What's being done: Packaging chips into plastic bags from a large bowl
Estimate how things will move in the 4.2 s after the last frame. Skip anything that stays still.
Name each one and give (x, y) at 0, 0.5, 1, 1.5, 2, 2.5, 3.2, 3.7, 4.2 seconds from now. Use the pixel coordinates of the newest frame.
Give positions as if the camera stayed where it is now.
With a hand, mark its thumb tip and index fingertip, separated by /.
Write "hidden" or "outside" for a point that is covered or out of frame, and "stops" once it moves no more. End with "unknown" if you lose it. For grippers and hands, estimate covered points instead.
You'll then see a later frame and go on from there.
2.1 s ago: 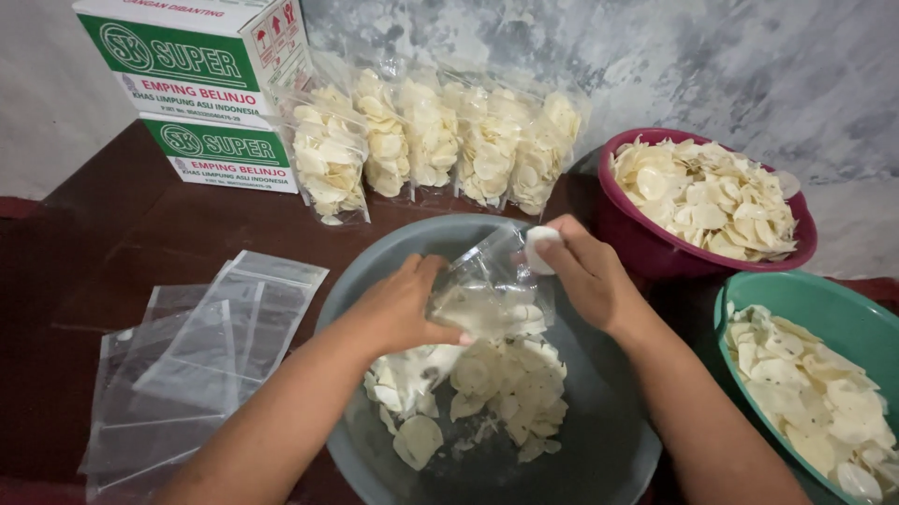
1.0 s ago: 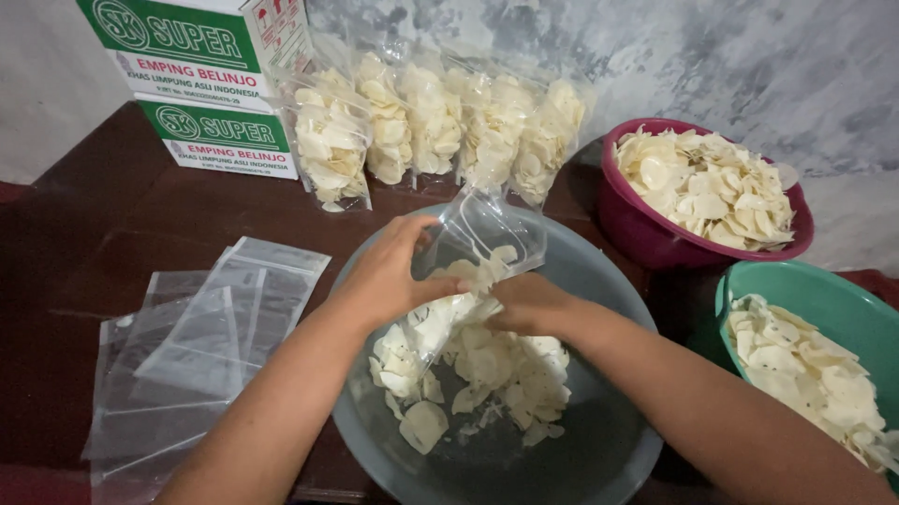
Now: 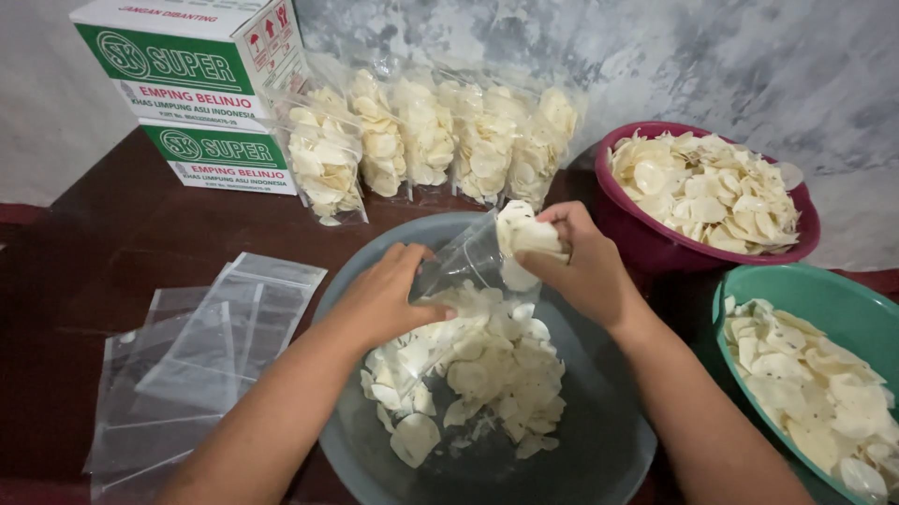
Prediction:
clear plastic bag of chips: (466, 295) (467, 285) (448, 268) (451, 279) (453, 286) (457, 288) (455, 291) (458, 298) (464, 299)
handful of pale chips: (527, 243) (485, 270) (451, 250) (452, 265) (452, 278) (456, 283) (455, 289) (458, 303) hidden
handful of pale chips: hidden hidden hidden hidden hidden hidden hidden (553, 238) (493, 269)
left hand: (446, 319)/(428, 261) (445, 310)/(431, 251) (445, 281)/(414, 225) (445, 294)/(421, 240) (444, 304)/(423, 247) (446, 309)/(423, 253) (445, 315)/(425, 261) (446, 330)/(428, 280) (445, 334)/(427, 284)
right hand: (511, 262)/(533, 221) (548, 216)/(530, 236) (466, 410)/(454, 318) (503, 334)/(484, 296) (527, 389)/(484, 294) (485, 331)/(483, 277) (492, 352)/(481, 314) (533, 252)/(549, 211) (501, 269)/(504, 227)

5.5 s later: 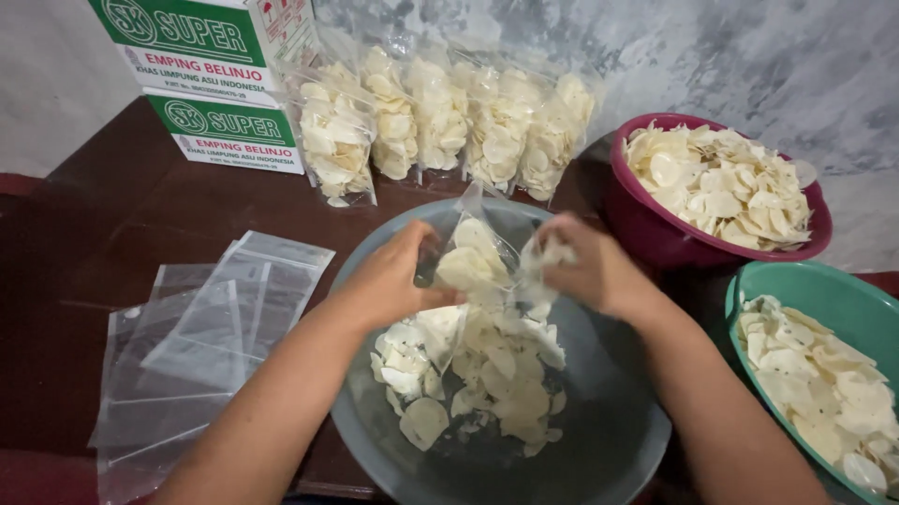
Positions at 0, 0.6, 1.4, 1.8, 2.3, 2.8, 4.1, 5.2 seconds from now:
clear plastic bag of chips: (469, 269) (479, 277) (483, 261) (484, 264) (487, 270) (488, 273) (495, 266) (466, 220)
handful of pale chips: (542, 267) (522, 245) hidden hidden hidden hidden hidden hidden
handful of pale chips: hidden hidden hidden hidden (593, 203) (547, 225) hidden hidden
left hand: (463, 302)/(436, 244) (458, 316)/(439, 257) (467, 291)/(444, 228) (467, 290)/(445, 232) (462, 308)/(444, 254) (460, 312)/(445, 260) (470, 349)/(454, 215) (412, 230)/(419, 226)
right hand: (539, 279)/(534, 241) (509, 249)/(532, 214) (463, 364)/(480, 315) (513, 334)/(497, 304) (576, 194)/(622, 160) (512, 225)/(551, 190) (535, 248)/(539, 238) (517, 252)/(524, 233)

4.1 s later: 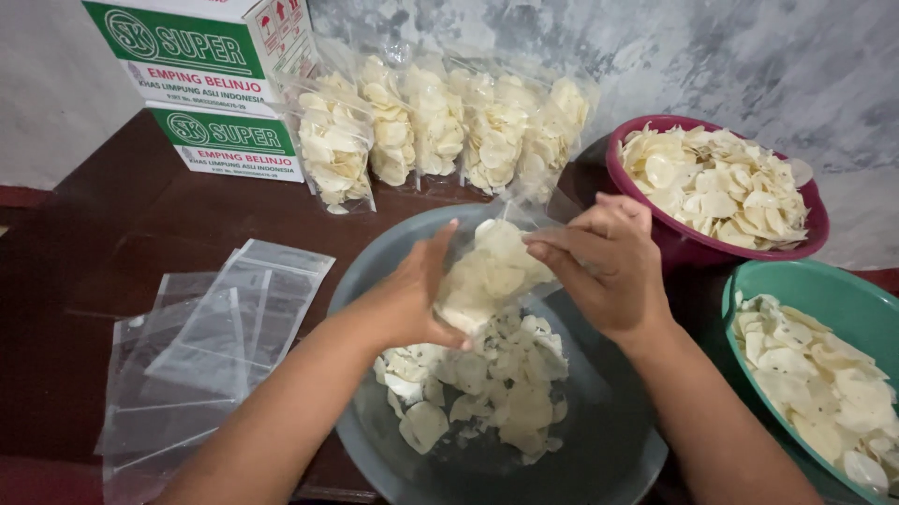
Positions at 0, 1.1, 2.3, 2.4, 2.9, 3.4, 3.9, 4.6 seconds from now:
clear plastic bag of chips: (494, 267) (466, 222) (460, 193) (467, 199) (480, 211) (496, 221) (504, 232) (500, 258)
left hand: (471, 349)/(454, 216) (414, 232)/(420, 228) (408, 238)/(422, 232) (412, 241)/(425, 237) (420, 252)/(432, 246) (429, 259)/(439, 254) (434, 262)/(443, 258) (426, 274)/(437, 274)
right hand: (533, 249)/(538, 239) (515, 253)/(523, 234) (467, 393)/(445, 343) (472, 388)/(472, 356) (545, 395)/(506, 351) (480, 390)/(480, 380) (451, 434)/(422, 405) (589, 163)/(636, 121)

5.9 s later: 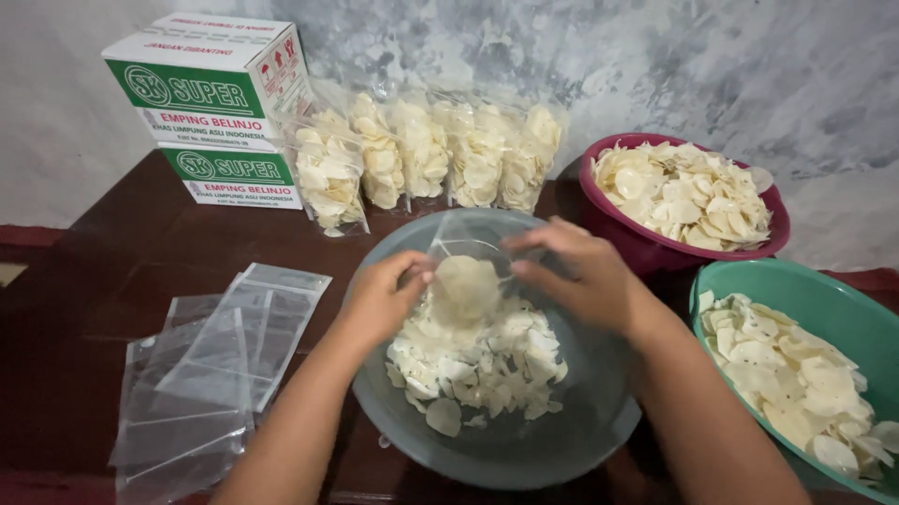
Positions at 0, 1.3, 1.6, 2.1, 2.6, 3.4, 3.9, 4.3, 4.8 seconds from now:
clear plastic bag of chips: (465, 285) (408, 276) (309, 259) outside outside (121, 214) (387, 252) (391, 272) (375, 250)
large grey bowl: (494, 346) (477, 340) (417, 317) (178, 310) (143, 332) (102, 336) stops
green bowl of chips: (798, 372) (798, 372) (798, 372) (798, 372) (798, 372) (798, 372) (798, 372) (533, 253) (582, 296)
left hand: (428, 280)/(434, 267) (368, 281)/(362, 274) (255, 274)/(253, 272) outside outside (39, 208)/(45, 201) (336, 261)/(341, 258) (346, 270)/(352, 267) (314, 245)/(321, 237)
right hand: (515, 272)/(510, 251) (584, 290)/(586, 260) (536, 248)/(531, 230) (258, 194)/(249, 181) (188, 227)/(182, 212) (338, 288)/(330, 266) (482, 278)/(477, 265) (481, 325)/(480, 307) (502, 389)/(488, 357)

